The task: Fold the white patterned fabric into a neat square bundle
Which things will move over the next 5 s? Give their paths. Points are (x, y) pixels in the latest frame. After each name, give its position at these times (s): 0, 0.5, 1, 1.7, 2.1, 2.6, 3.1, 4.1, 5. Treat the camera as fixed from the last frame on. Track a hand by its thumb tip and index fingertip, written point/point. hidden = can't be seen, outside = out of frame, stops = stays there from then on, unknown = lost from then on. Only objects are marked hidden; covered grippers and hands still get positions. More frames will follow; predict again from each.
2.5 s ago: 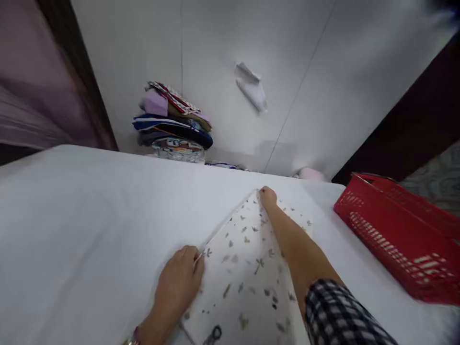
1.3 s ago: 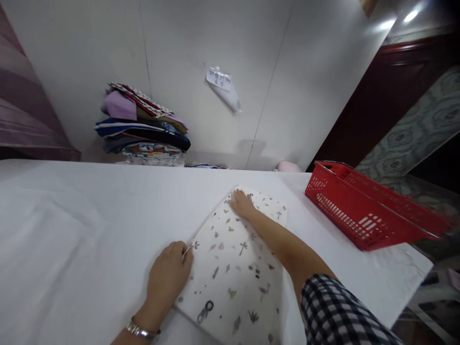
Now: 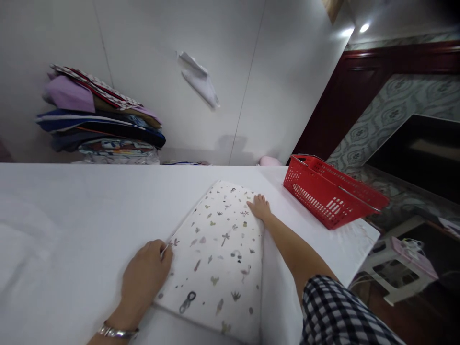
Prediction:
white patterned fabric: (216, 246) (218, 247) (222, 251) (222, 251) (227, 247) (222, 249) (221, 252) (226, 252) (228, 251)
left hand: (170, 246)/(167, 256) (170, 246)/(167, 254) (168, 248)/(166, 253) (168, 249)/(167, 253) (180, 248)/(181, 245) (188, 256)/(185, 242) (188, 256)/(185, 242) (189, 255)/(186, 243) (166, 263)/(159, 255)
right hand: (249, 201)/(255, 195) (227, 235)/(231, 218) (194, 236)/(201, 216) (181, 244)/(188, 223) (186, 246)/(185, 226) (218, 197)/(213, 196) (219, 189)/(216, 188) (219, 217)/(218, 208) outside/(240, 323)

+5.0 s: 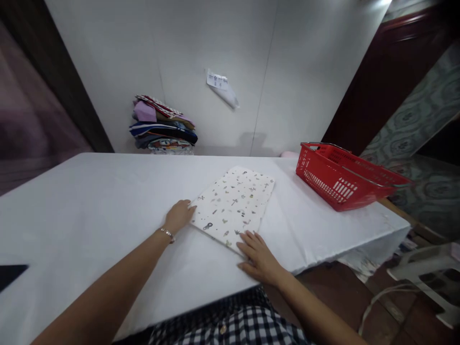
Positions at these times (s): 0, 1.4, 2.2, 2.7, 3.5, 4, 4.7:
white patterned fabric: (233, 205) (235, 204) (226, 212) (226, 217) (239, 205) (236, 196) (216, 242)
left hand: (195, 206)/(191, 204) (197, 201)/(194, 201) (179, 212)/(180, 200) (172, 212)/(176, 214) unknown
right hand: (241, 266)/(237, 245) (256, 256)/(240, 246) (248, 257)/(237, 247) (261, 252)/(251, 249) (266, 197)/(265, 195) (268, 196)/(266, 188) unknown

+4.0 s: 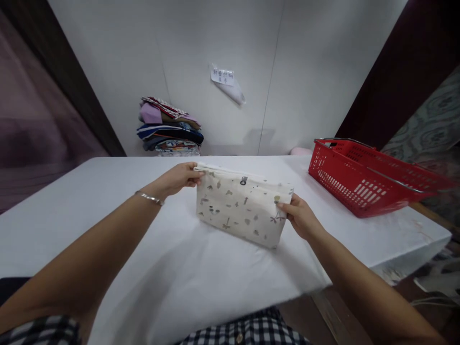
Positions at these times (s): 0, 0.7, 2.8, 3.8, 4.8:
white patterned fabric: (242, 205) (221, 257) (188, 168) (213, 223) (210, 226)
left hand: (206, 175)/(204, 173) (143, 281)/(155, 271) (110, 122)/(115, 131) (144, 280)/(156, 267) (153, 239)/(150, 244)

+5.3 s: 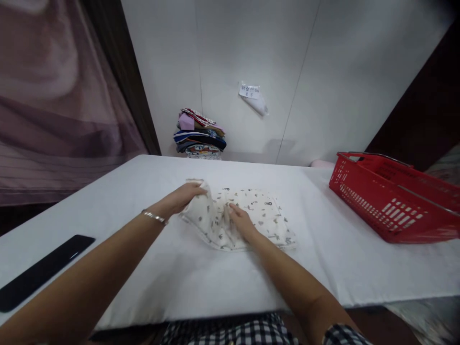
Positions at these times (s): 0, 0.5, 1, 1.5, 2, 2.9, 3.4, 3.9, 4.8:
white patterned fabric: (237, 217) (258, 216) (259, 215) (260, 212) (259, 215) (260, 213) (261, 216) stops
left hand: (211, 193)/(211, 193) (276, 200)/(274, 198) (276, 217)/(269, 205) (279, 226)/(276, 217) (286, 243)/(283, 241) (291, 240)/(290, 237) (246, 243)/(247, 228) (243, 245)/(248, 232) (250, 241)/(252, 232)

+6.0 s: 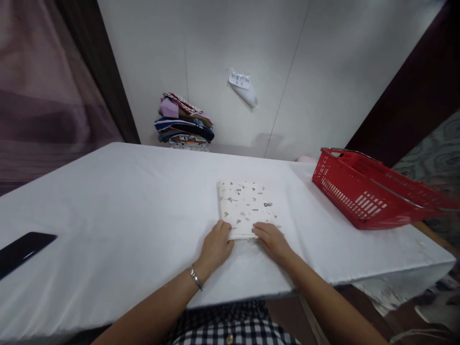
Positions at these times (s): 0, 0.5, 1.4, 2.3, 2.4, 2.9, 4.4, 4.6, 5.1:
white patterned fabric: (247, 209) (243, 208) (246, 216) (244, 207) (244, 207) (247, 211) (210, 207) stops
left hand: (227, 239)/(232, 231) (242, 224)/(241, 210) (238, 195)/(234, 187) (246, 221)/(245, 208) (247, 229)/(247, 215) (230, 212)/(226, 203) (212, 247)/(216, 228) (209, 243)/(215, 227) (209, 240)/(214, 227)
right hand: (259, 236)/(251, 229) (249, 207)/(246, 198) (248, 191)/(251, 184) (257, 219)/(259, 205) (259, 221)/(260, 208) (273, 212)/(278, 206) (252, 195)/(251, 199) (255, 203)/(251, 197) (256, 201)/(251, 200)

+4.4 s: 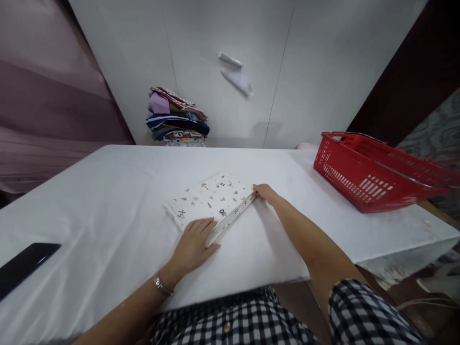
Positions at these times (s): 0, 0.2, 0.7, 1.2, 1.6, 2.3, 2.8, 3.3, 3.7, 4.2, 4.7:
left hand: (216, 243)/(219, 224) (213, 240)/(218, 223) (212, 236)/(217, 223) (212, 235)/(216, 222) (209, 226)/(215, 216) (206, 215)/(208, 212) (207, 217)/(210, 213) (211, 224)/(214, 216) (218, 234)/(219, 215) (221, 225)/(229, 214) (220, 223)/(227, 211)
right hand: (253, 187)/(252, 192) (256, 196)/(252, 190) (257, 193)/(252, 192) (255, 195)/(252, 195) (257, 194)/(253, 194) (244, 211)/(239, 209) (241, 211)/(239, 211) (245, 216)/(243, 217) (241, 217)/(238, 215) (242, 220)/(238, 216) (236, 218)/(234, 219)

